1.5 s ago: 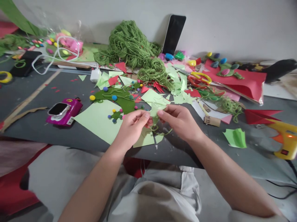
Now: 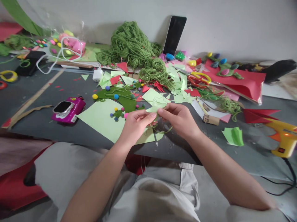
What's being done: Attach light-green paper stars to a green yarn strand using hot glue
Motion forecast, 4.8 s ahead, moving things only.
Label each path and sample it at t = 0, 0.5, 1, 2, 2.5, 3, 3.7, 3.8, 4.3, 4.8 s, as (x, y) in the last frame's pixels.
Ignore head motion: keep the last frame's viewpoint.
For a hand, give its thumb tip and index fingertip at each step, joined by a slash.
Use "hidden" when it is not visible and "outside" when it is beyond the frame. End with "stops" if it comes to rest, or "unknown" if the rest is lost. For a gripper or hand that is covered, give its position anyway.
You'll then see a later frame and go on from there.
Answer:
light-green paper star: (155, 108) (154, 106) (154, 106) (144, 91) (139, 89) (137, 79) (133, 75) stops
large scissors with red and yellow handles: (198, 79) (198, 79) (198, 79) (195, 75) (197, 76) (191, 82) (159, 109) stops
green yarn strand: (161, 131) (162, 130) (161, 131) (170, 111) (168, 111) (167, 110) (149, 99) stops
left hand: (158, 114)/(156, 120) (153, 112)/(152, 117) (152, 113)/(151, 117) (139, 96)/(140, 93) (136, 94)/(137, 92) (136, 86)/(133, 86) (131, 84)/(129, 83) (132, 84)/(129, 83) (133, 85)/(131, 84) (134, 85)/(131, 84)
right hand: (157, 111)/(163, 117) (159, 110)/(162, 114) (159, 110)/(163, 115) (192, 78)/(193, 74) (196, 78)/(201, 74) (182, 88)/(185, 89) (154, 113)/(167, 114) (153, 113)/(165, 115) stops

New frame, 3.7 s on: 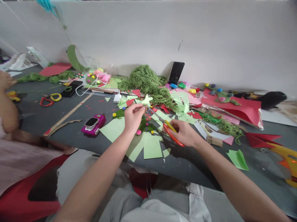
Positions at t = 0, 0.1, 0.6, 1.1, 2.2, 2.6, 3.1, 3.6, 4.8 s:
light-green paper star: (147, 101) (147, 100) (148, 101) (148, 101) (148, 102) (148, 102) (148, 102) (152, 103) (136, 101)
large scissors with red and yellow handles: (167, 127) (167, 126) (167, 126) (167, 126) (168, 126) (168, 126) (172, 124) (202, 106) hidden
green yarn strand: (159, 119) (159, 119) (159, 119) (159, 119) (159, 120) (159, 120) (162, 122) (173, 128) (168, 125)
right hand: (162, 130)/(173, 132) (162, 130)/(172, 133) (162, 130)/(170, 133) (163, 131)/(172, 134) (163, 130)/(172, 133) (163, 130)/(172, 133) (166, 127)/(175, 130) (200, 112)/(205, 113) unknown

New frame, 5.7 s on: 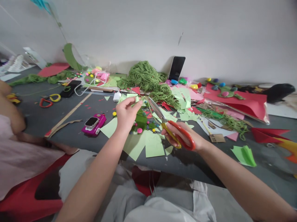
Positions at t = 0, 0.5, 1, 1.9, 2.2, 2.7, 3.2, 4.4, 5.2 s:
light-green paper star: (135, 99) (137, 102) (138, 102) (148, 106) (151, 108) (165, 116) (74, 93) (47, 108) (47, 108)
large scissors with red and yellow handles: (167, 125) (167, 124) (166, 124) (203, 102) (202, 102) (205, 106) stops
left hand: (142, 102)/(138, 104) (145, 103)/(144, 102) (146, 104)/(146, 103) (154, 110)/(148, 105) (157, 113)/(151, 109) (168, 121)/(163, 120) (84, 86)/(79, 96) (139, 105)/(134, 114) (106, 89)/(108, 90)
right hand: (166, 123)/(165, 136) (166, 122)/(164, 135) (165, 122)/(164, 136) (200, 106)/(207, 108) (203, 103)/(205, 104) (168, 120)/(175, 128) (169, 124)/(166, 128) (163, 134)/(164, 138) (162, 134)/(164, 138)

